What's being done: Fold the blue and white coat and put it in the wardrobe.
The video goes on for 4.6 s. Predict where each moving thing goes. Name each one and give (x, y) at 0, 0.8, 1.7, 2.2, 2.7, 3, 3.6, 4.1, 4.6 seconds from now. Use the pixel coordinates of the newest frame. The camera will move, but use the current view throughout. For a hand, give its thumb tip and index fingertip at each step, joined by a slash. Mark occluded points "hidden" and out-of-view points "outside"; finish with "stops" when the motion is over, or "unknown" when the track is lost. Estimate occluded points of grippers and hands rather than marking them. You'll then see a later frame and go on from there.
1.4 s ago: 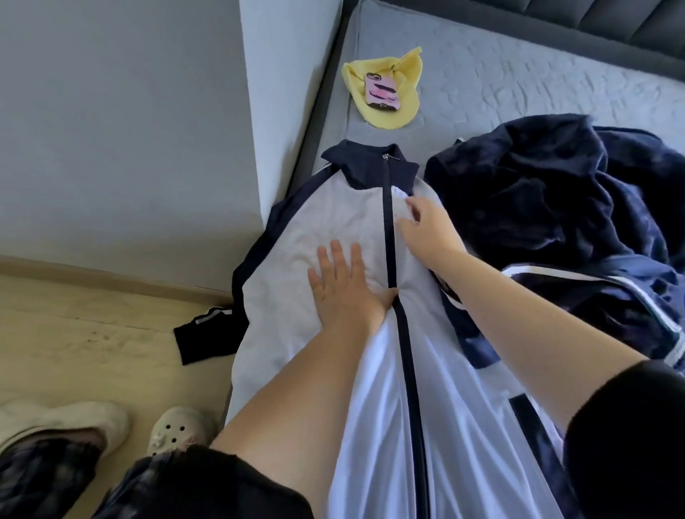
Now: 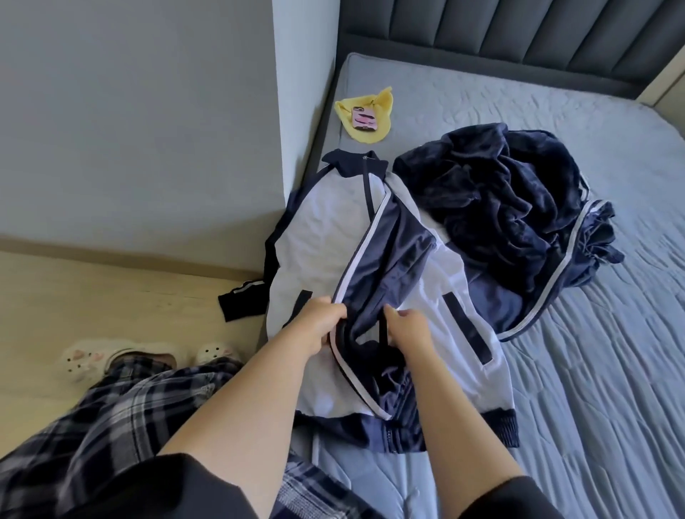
blue and white zip-up coat: (377, 294) (374, 295) (372, 297) (371, 297) (374, 296) (373, 294) (374, 294) (377, 295) (392, 287)
left hand: (342, 317)/(352, 313) (331, 278)/(336, 290) (320, 272)/(324, 280) (291, 292)/(316, 288) (313, 315)/(298, 322) (306, 311)/(321, 294) (301, 338)/(305, 333) (343, 265)/(334, 253) (380, 231)/(382, 236)
right hand: (387, 305)/(389, 324) (372, 312)/(373, 315) (384, 279)/(368, 274) (371, 298)/(359, 285) (346, 322)/(345, 321) (369, 311)/(370, 300) (368, 322)/(365, 331) (409, 243)/(407, 257) (461, 209)/(457, 217)

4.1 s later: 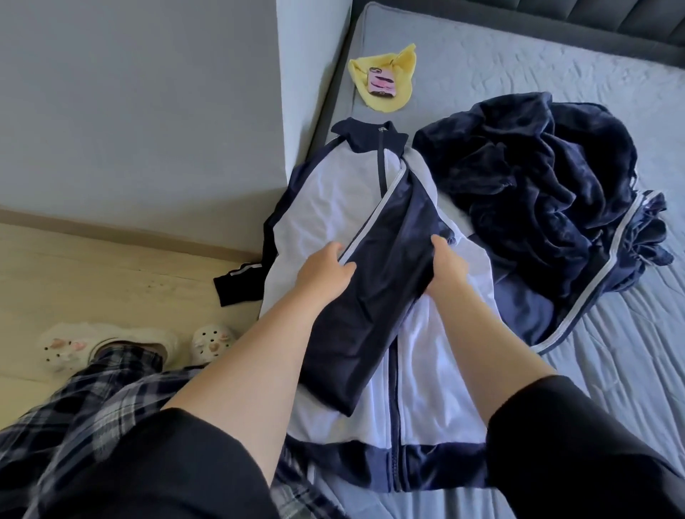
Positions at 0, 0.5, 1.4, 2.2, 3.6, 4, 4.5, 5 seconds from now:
blue and white zip-up coat: (387, 294) (404, 283) (401, 280) (383, 278) (393, 281) (393, 286) (396, 283) (392, 301)
left hand: (350, 259)/(340, 244) (394, 218)/(396, 224) (380, 231)/(368, 247) (270, 257)/(277, 265) (339, 271)/(352, 259) (303, 266)/(324, 249) (309, 244)/(311, 243) (306, 261)/(308, 244)
right hand: (427, 236)/(423, 250) (490, 196)/(484, 205) (473, 157)/(472, 167) (327, 215)/(334, 189) (439, 160)/(416, 168) (373, 215)/(372, 187) (412, 204)/(400, 206) (391, 279)/(401, 287)

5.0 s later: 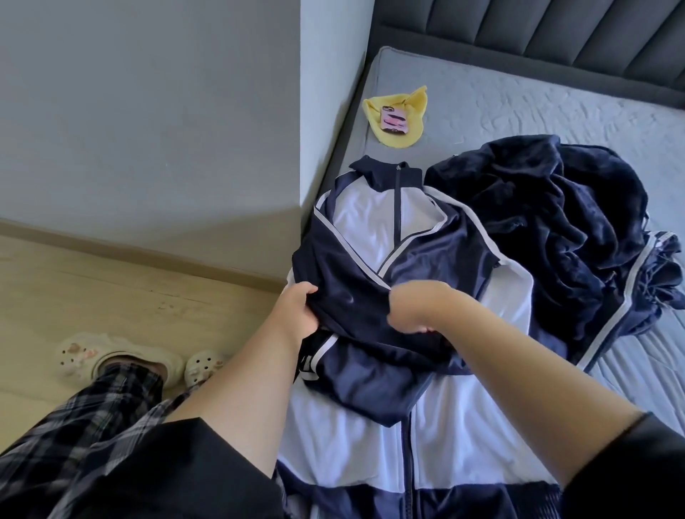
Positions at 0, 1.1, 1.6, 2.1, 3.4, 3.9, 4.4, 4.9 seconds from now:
blue and white zip-up coat: (401, 337) (401, 319) (403, 315) (403, 334) (409, 335) (410, 337) (407, 334) (407, 330)
left hand: (317, 292)/(319, 275) (308, 238)/(324, 240) (329, 273)/(328, 250) (374, 302)/(377, 292) (440, 413)/(441, 409) (484, 424)/(491, 430) (445, 401)/(448, 409) (403, 357)/(407, 331)
right hand: (401, 315)/(410, 324) (347, 223)/(359, 236) (384, 234)/(387, 243) (417, 279)/(428, 306) (484, 352)/(509, 371) (515, 366)/(506, 373) (488, 351)/(512, 369) (453, 353)/(455, 325)

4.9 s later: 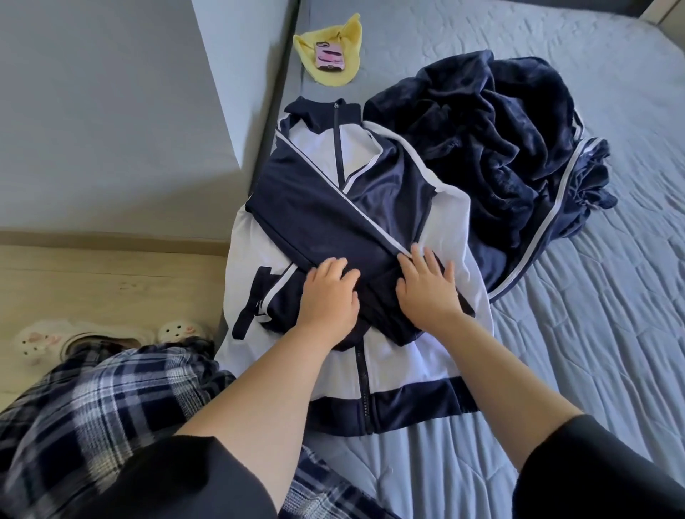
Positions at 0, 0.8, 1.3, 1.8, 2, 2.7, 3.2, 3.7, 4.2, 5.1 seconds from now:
blue and white zip-up coat: (355, 262) (352, 260) (353, 264) (347, 270) (352, 264) (349, 241) (357, 278) (358, 303) stops
left hand: (353, 286)/(355, 263) (307, 297)/(261, 295) (270, 276)/(263, 247) (312, 246)/(310, 232) (316, 219)/(314, 195) (288, 135)/(276, 128) (254, 210)/(267, 193) (320, 260)/(317, 231) (300, 254)/(270, 251) (329, 259)/(318, 232)
right hand: (401, 276)/(402, 251) (381, 284)/(386, 258) (378, 275)/(380, 245) (357, 255)/(363, 258) (356, 202)/(360, 196) (375, 126)/(381, 129) (422, 186)/(407, 180) (378, 248)/(391, 218) (373, 257)/(378, 266) (386, 249)/(389, 225)

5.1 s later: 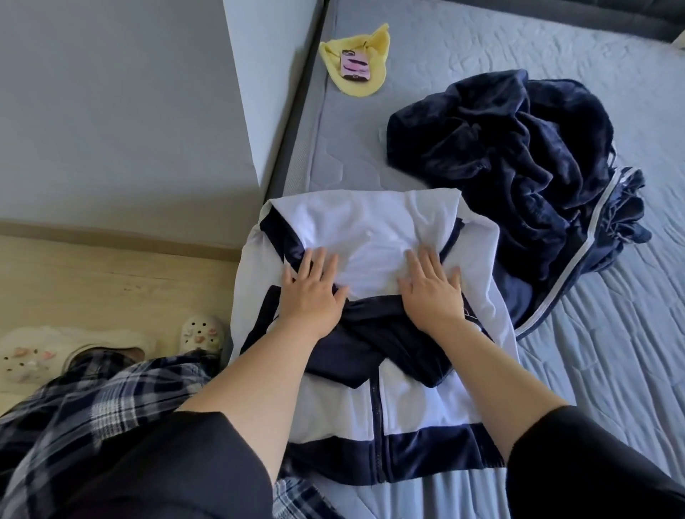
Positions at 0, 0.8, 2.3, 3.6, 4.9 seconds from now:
blue and white zip-up coat: (375, 326) (377, 313) (364, 303) stops
left hand: (345, 281)/(335, 250) (320, 222)/(317, 208) (334, 279)/(321, 243) (250, 248)/(251, 263) (383, 309)/(374, 271)
right hand: (406, 274)/(410, 248) (401, 223)/(401, 207) (391, 263)/(383, 259) (346, 272)/(351, 250) (404, 256)/(420, 245)

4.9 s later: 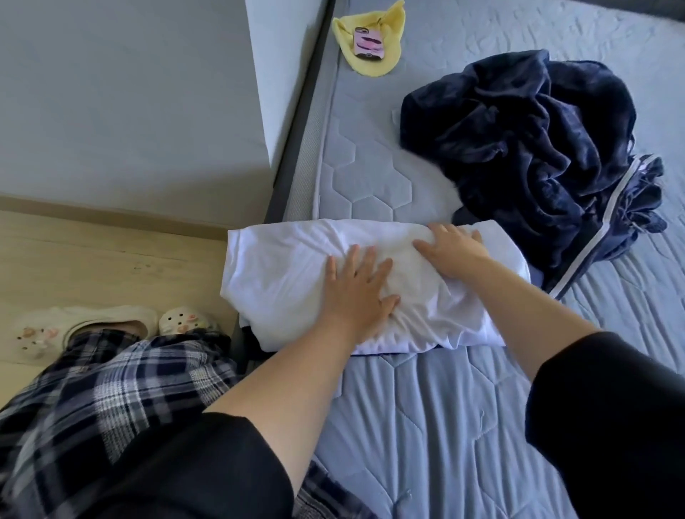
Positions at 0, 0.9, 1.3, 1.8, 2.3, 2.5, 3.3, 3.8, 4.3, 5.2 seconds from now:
blue and white zip-up coat: (375, 287) (384, 286) (370, 287) (421, 256) (366, 259) (348, 263) (335, 265) (336, 265) (330, 265) (331, 273)
left hand: (394, 291)/(386, 254) (391, 286)/(383, 248) (427, 317)/(435, 275) (401, 284)/(401, 247) (293, 202)/(332, 221) (301, 205)/(306, 234) (358, 299)/(333, 286) (289, 284)/(299, 292) (327, 278)/(303, 284) (330, 258)/(317, 227)
right hand: (416, 239)/(431, 230) (548, 229)/(485, 240) (470, 275)/(458, 278) (520, 220)/(520, 230) (370, 202)/(375, 199) (342, 238)/(332, 240) (354, 246)/(368, 215) (380, 301)/(378, 255) (405, 297)/(387, 285) (349, 240)/(359, 208)

